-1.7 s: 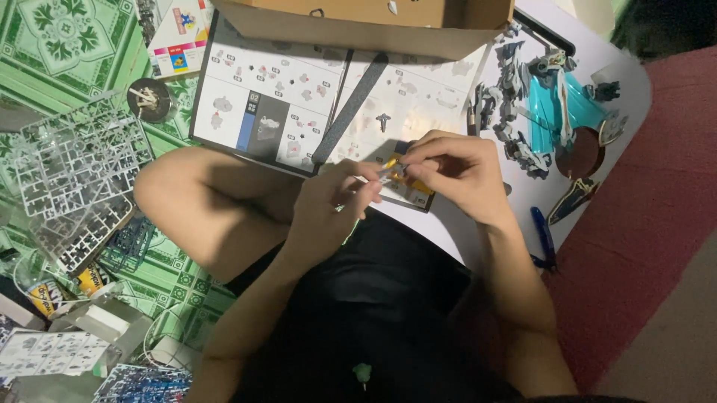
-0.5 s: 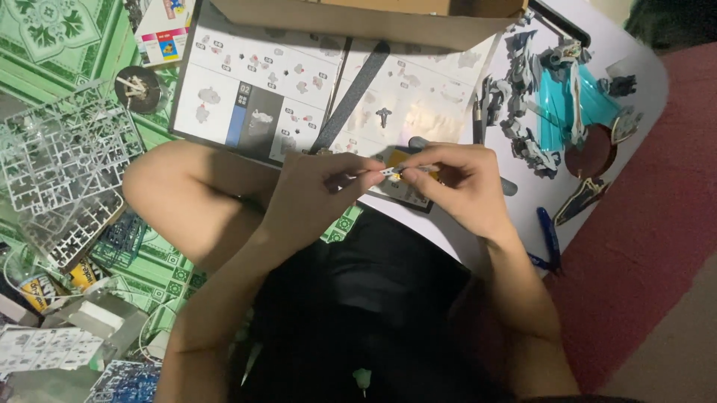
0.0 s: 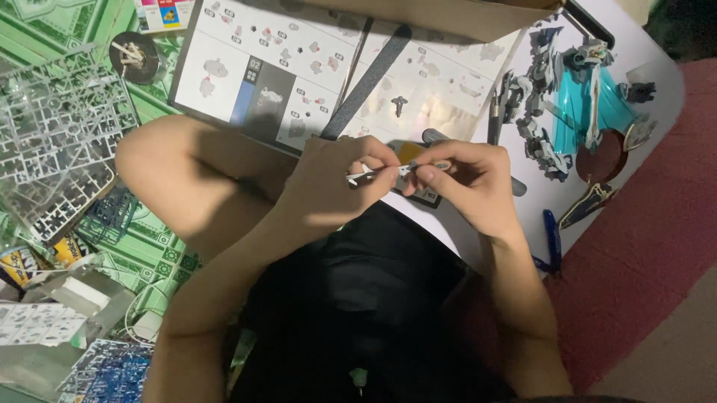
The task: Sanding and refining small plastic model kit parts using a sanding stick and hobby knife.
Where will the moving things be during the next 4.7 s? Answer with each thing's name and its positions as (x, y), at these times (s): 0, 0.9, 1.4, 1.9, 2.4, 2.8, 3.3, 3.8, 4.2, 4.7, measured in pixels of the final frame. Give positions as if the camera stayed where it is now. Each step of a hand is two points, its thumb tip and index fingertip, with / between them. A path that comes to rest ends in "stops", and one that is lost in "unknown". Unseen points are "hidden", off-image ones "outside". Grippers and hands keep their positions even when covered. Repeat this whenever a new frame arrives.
white and grey model sword: (379, 172) (382, 173) (380, 180) (348, 186) (333, 182) (317, 196) (337, 184) (365, 154) (388, 159) (393, 182)
dark cross-shaped sword guard: (399, 105) (399, 105) (399, 105) (399, 105) (410, 102) (417, 100) (426, 98) (431, 116) (419, 155) (393, 188)
small grey plastic model part: (431, 166) (432, 162) (430, 167) (382, 131) hidden hidden hidden hidden hidden hidden
left hand: (391, 165)/(393, 168) (406, 164)/(401, 170) (397, 170)/(390, 190) (350, 191)/(349, 217) (329, 198)/(344, 194) (314, 200)/(327, 193) (334, 193)/(349, 188) (361, 165)/(379, 150) (367, 177)/(394, 158) (371, 202)/(408, 175)
right hand: (414, 170)/(406, 164) (412, 167)/(408, 171) (420, 171)/(412, 186) (398, 135)/(404, 148) (412, 87)/(406, 68) (419, 73)/(418, 68) (439, 87)/(430, 80) (442, 113)/(439, 97) (431, 160)/(425, 153) (419, 178)/(406, 181)

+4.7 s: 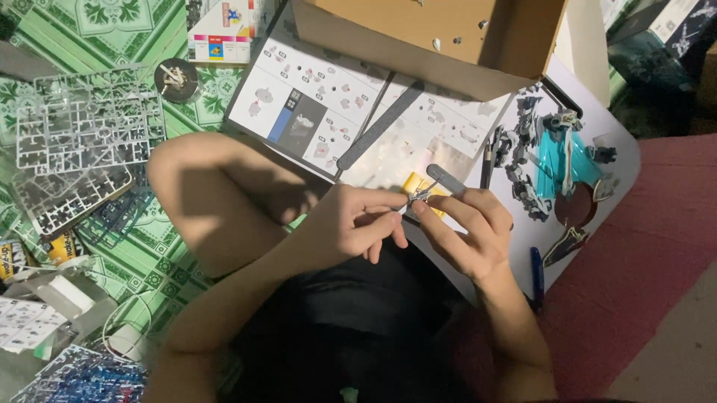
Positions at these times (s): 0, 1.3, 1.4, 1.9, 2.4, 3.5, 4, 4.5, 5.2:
white and grey model sword: (406, 206) (407, 175) (409, 176) (417, 186) (406, 164) (412, 175) (427, 171) (423, 180) (417, 198)
dark cross-shaped sword guard: (418, 196) (424, 162) (426, 164) (430, 176) (414, 163) hidden (437, 166) (438, 176) (440, 191)
left hand: (388, 220)/(417, 202) (408, 188)/(421, 186) (420, 187)/(429, 185) (433, 195)/(432, 206) (411, 187)/(413, 195) (404, 182)/(414, 177) (418, 186)/(429, 169) (428, 189)/(436, 175) (426, 199)/(439, 191)
right hand: (426, 205)/(417, 205) (446, 186)/(446, 184) (444, 186)/(444, 180) (443, 191)/(447, 186) (429, 189)/(433, 169) (443, 180)/(450, 175) (443, 169)/(447, 163) (439, 175)/(449, 167) (438, 197)/(444, 190)

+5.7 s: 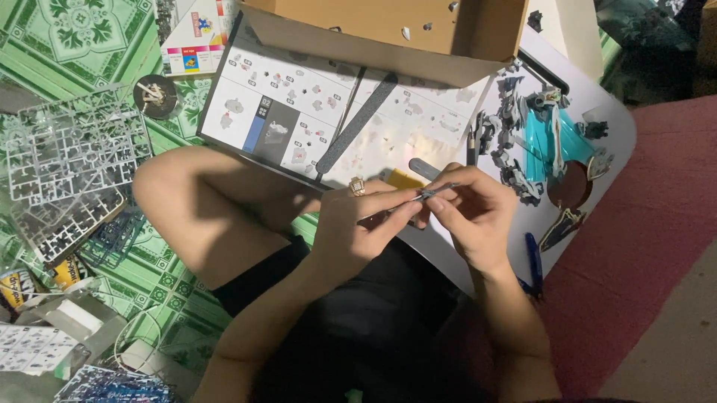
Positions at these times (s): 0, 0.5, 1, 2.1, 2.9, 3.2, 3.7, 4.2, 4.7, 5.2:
white and grey model sword: (409, 200) (412, 206) (416, 217) (406, 194) (374, 150) stops
dark cross-shaped sword guard: (425, 195) (428, 202) (432, 213) (422, 186) (391, 142) stops
small grey plastic model part: hidden hidden hidden hidden (390, 211) (376, 222) (370, 213) (364, 249) (358, 267) (361, 282)
black-handled hobby knife: (478, 134) (478, 134) (478, 134) (478, 134) (478, 134) (478, 134) (478, 134) (478, 171) (460, 337) (418, 382)
left hand: (416, 206)/(420, 192) (413, 211)/(416, 195) (412, 218)/(416, 204) (392, 197)/(394, 196) (390, 216)/(394, 188) (380, 231)/(379, 214) (371, 218)/(363, 202) (358, 251)/(356, 233) (345, 268)/(352, 249) (348, 285)/(349, 269)
right hand: (424, 196)/(426, 189) (429, 204)/(430, 196) (418, 218)/(421, 208) (426, 195)/(425, 183) (402, 219)/(404, 209) (384, 224)/(380, 219) (484, 164)/(488, 158) (497, 177)/(512, 143) (534, 273)/(507, 231) (438, 302)/(431, 269)

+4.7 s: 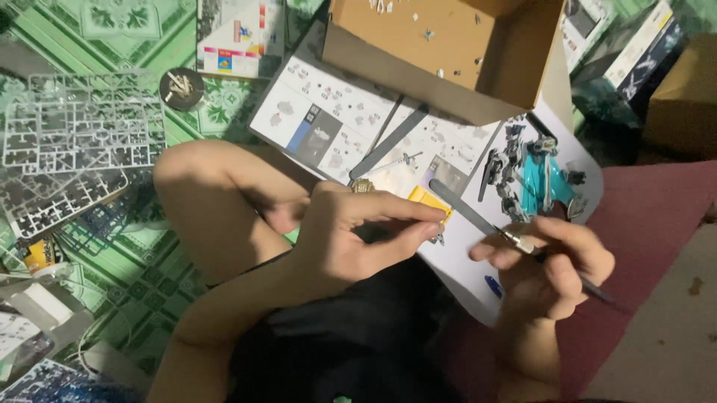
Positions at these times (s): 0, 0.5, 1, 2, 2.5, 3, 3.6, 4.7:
small grey plastic model part: (438, 233) (444, 243) (438, 223) (440, 224) (436, 221) (433, 221) (455, 225) (452, 220)
black-handled hobby knife: (555, 266) (532, 286) (521, 272) (516, 271) (510, 268) (517, 269) (541, 273) (534, 264)
left hand: (424, 234)/(436, 217) (429, 248)/(439, 230) (429, 235)/(435, 208) (423, 237)/(428, 214) (420, 238)/(426, 215) (414, 231)/(430, 209) (434, 234)/(452, 217) (435, 227)/(443, 213)
right hand: (560, 256)/(544, 220) (486, 275)/(480, 249) (488, 252)/(481, 229) (468, 250)/(466, 232) (463, 248)/(463, 232) (464, 261)/(466, 231) (473, 250)/(468, 235) (471, 243)/(460, 230)

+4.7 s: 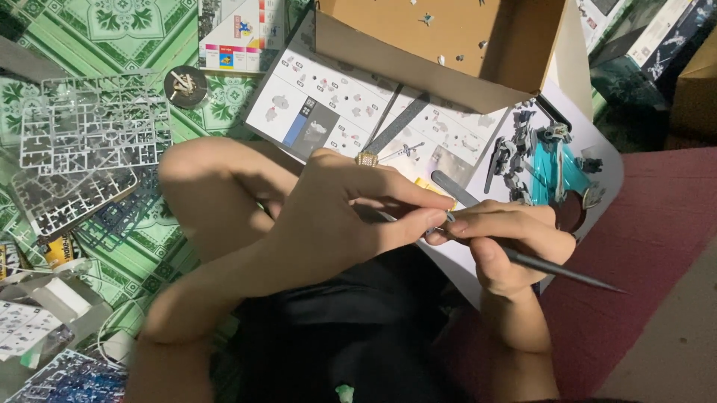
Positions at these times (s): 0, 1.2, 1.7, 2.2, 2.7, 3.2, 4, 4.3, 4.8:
small grey plastic model part: (448, 217) (454, 213) (450, 213) (450, 212) (458, 214) (464, 222) (465, 222) (459, 216) (451, 208)
black-handled hobby knife: (536, 263) (537, 260) (532, 255) (525, 250) (540, 266) (541, 266) (540, 268) (540, 270) (519, 281)
left hand: (430, 225)/(438, 210) (435, 216)/(445, 202) (435, 222)/(442, 205) (434, 221)/(445, 208) (437, 223)/(446, 206) (441, 229)/(452, 219) (444, 231)/(451, 217) (433, 232)/(449, 210) (431, 228)/(446, 183)
right hand: (472, 240)/(461, 227) (472, 231)/(463, 221) (466, 233)/(458, 221) (461, 233)/(455, 221) (487, 257)/(477, 234) (487, 255)/(474, 234) (462, 251)/(457, 239) (488, 260)/(488, 240) (466, 258)/(481, 233)

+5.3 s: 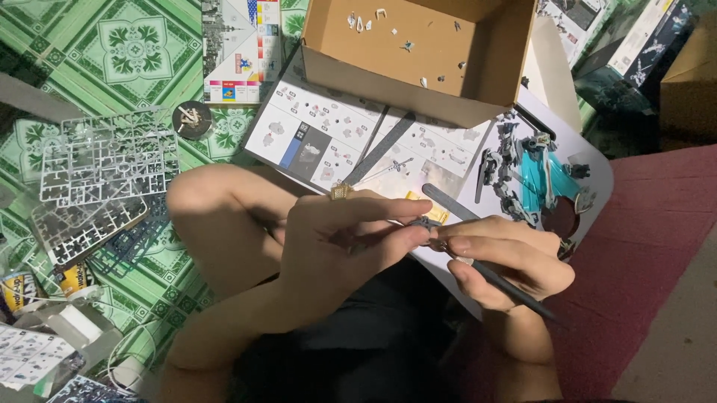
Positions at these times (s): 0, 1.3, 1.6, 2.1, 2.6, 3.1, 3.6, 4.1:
small grey plastic model part: (426, 224) (424, 219) (425, 221) (424, 223) (422, 219) (424, 226) (414, 217) (417, 197)
black-handled hobby knife: (504, 285) (493, 282) (497, 285) (497, 286) (502, 282) (491, 279) (535, 281) (521, 291)
left hand: (409, 242)/(421, 215) (417, 240)/(409, 219) (417, 243)/(411, 217) (415, 241)/(411, 218) (412, 236)/(411, 214) (412, 237)/(418, 220) (410, 233)/(406, 213) (410, 209)/(416, 184)
right hand: (450, 264)/(460, 244) (450, 250)/(465, 234) (455, 260)/(465, 245) (447, 253)/(457, 241) (467, 256)/(467, 235) (428, 240)/(435, 224) (482, 221)/(486, 216) (452, 237)/(458, 231)

